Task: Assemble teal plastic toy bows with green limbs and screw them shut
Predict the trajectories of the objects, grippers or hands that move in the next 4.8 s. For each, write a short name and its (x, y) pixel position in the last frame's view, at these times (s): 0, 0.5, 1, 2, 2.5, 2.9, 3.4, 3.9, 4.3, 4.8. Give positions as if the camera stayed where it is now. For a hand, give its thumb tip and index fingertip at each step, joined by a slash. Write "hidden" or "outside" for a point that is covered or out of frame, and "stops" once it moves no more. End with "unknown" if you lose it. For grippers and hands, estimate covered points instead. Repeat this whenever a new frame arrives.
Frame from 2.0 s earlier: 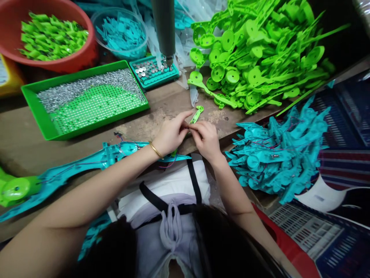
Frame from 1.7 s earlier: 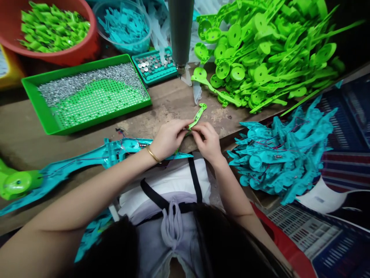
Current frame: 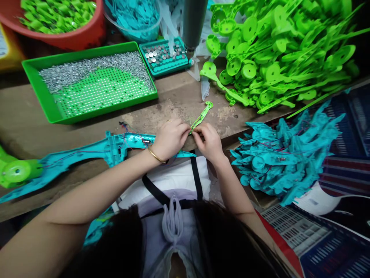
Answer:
left hand: (189, 131)/(189, 131) (188, 130)/(188, 131) (184, 137)/(187, 134) stops
right hand: (194, 133)/(193, 134) (192, 133)/(191, 134) (192, 132)/(190, 132) (191, 132)/(187, 127) (191, 131)/(186, 128) (192, 128)/(188, 126) (196, 123)/(190, 123) (195, 128)/(191, 128) (196, 125)/(194, 127) (195, 128)/(190, 129)

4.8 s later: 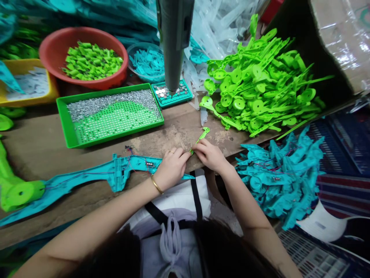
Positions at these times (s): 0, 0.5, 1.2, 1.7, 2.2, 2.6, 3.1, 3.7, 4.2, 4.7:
green limb base half: (197, 144) (197, 142) (197, 143) (195, 147) (195, 146) (197, 145) (196, 145) (195, 145) (194, 144) (189, 150)
left hand: (185, 160)/(190, 155) (185, 160)/(190, 156) (187, 159)/(194, 149) (183, 167)/(180, 165) (180, 160)/(180, 160) (180, 164)/(185, 163) (171, 167)/(177, 162) (158, 166)/(168, 160) (149, 162)/(160, 163) (143, 163)/(156, 165)
right hand: (195, 151)/(191, 151) (196, 148)/(194, 149) (199, 150)/(195, 144) (191, 158)/(187, 152) (191, 156)/(188, 155) (190, 158)/(187, 155) (184, 158)/(186, 158) (177, 161)/(175, 159) (167, 163)/(165, 161) (158, 166)/(157, 164)

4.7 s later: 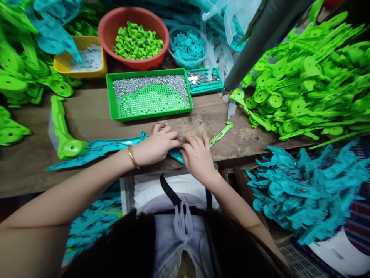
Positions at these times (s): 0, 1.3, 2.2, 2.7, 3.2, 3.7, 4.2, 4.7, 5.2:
green limb base half: (213, 141) (215, 126) (208, 140) (213, 135) (210, 136) (210, 136) (212, 133) stops
translucent plastic blade insert: (232, 109) (232, 109) (242, 125) (200, 130) (238, 117) (212, 128) (209, 126) (206, 126) (205, 127)
left hand: (169, 144)/(179, 149) (173, 151)/(175, 145) (196, 161)/(193, 147) (200, 160)/(194, 145) (200, 163)/(195, 144) (200, 164)/(195, 145) (210, 162)/(207, 141) stops
right hand: (181, 150)/(180, 148) (196, 129)/(196, 130) (235, 138)/(237, 136) (201, 143)/(202, 138) (230, 134)/(227, 131) (210, 143)/(212, 144) (211, 139)/(209, 143) stops

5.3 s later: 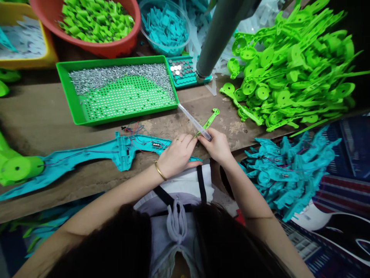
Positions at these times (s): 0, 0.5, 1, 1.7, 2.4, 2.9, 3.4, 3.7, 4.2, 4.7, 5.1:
translucent plastic blade insert: (195, 122) (202, 117) (199, 120) (211, 115) (214, 119) (239, 125) (210, 139) (206, 136) (204, 133) (207, 136) (206, 136)
left hand: (202, 163)/(197, 141) (201, 161)/(198, 138) (201, 161)/(198, 137) (205, 162)/(202, 132) (204, 163)/(202, 132) (191, 165)/(188, 145) (191, 165)/(186, 142) (192, 165)/(186, 141) (190, 165)/(193, 149) stops
right hand: (200, 137)/(203, 138) (199, 136)/(204, 131) (203, 131)/(204, 133) (210, 129)/(208, 129) (209, 131)/(210, 129) (230, 131)/(225, 130) (204, 139)/(207, 139) (201, 137)/(205, 139) (204, 131)/(211, 134) (217, 109)/(221, 108) (225, 94)/(232, 90)

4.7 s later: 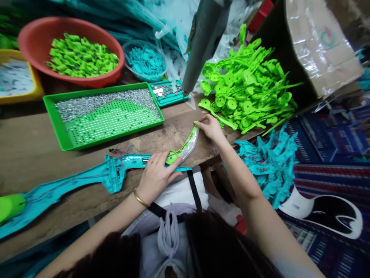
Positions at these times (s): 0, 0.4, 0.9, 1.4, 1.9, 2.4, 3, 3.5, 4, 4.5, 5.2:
green limb base half: (187, 144) (187, 144) (186, 145) (187, 142) (189, 139) (191, 135) (191, 135) (191, 135) (191, 135) (191, 135) hidden
green limb cover half: (220, 118) (221, 120) (209, 119) (194, 135) (187, 143) (189, 142) (189, 142) (186, 142) (187, 141) (189, 142) (185, 143)
left hand: (180, 172)/(181, 159) (181, 172)/(181, 158) (182, 167)/(180, 150) (166, 160)/(167, 148) (168, 175)/(163, 160) (172, 174)/(166, 165) (172, 172)/(165, 162) (175, 172)/(169, 163) (172, 173)/(161, 157) stops
right hand: (198, 121)/(202, 120) (203, 109)/(208, 105) (204, 123)/(196, 115) (177, 163)/(171, 145) (171, 173)/(165, 154) (172, 171)/(167, 149) (171, 171)/(167, 150) (169, 174)/(164, 151) (172, 171)/(166, 148) (172, 170)/(168, 148) (170, 174)/(164, 149)

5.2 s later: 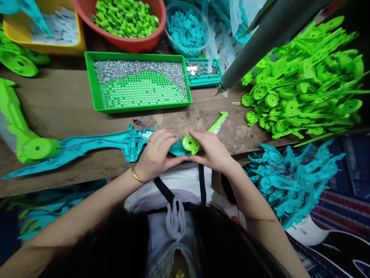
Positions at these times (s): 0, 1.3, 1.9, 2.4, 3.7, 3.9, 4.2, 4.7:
teal toy bow body: (131, 141) (131, 141) (131, 141) (131, 141) (129, 139) (122, 140) (120, 141) (125, 137)
translucent plastic blade insert: (217, 130) (217, 130) (210, 142) (215, 140) (239, 138) (238, 138) hidden hidden
green limb cover half: (210, 130) (211, 129) (209, 134) (210, 134) (228, 134) (226, 135) (233, 139) (237, 138)
left hand: (186, 158)/(181, 141) (192, 162)/(186, 138) (197, 161)/(199, 150) (195, 163)/(198, 153) (205, 150)/(198, 142) (201, 152)/(195, 145) (198, 150)/(194, 140) (197, 149)/(193, 143)
right hand: (186, 159)/(185, 132) (190, 159)/(188, 133) (217, 128)/(215, 117) (225, 115)/(227, 115) (214, 139)/(214, 135) (208, 150)/(207, 136) (206, 148)/(209, 142) (202, 154)/(204, 138)

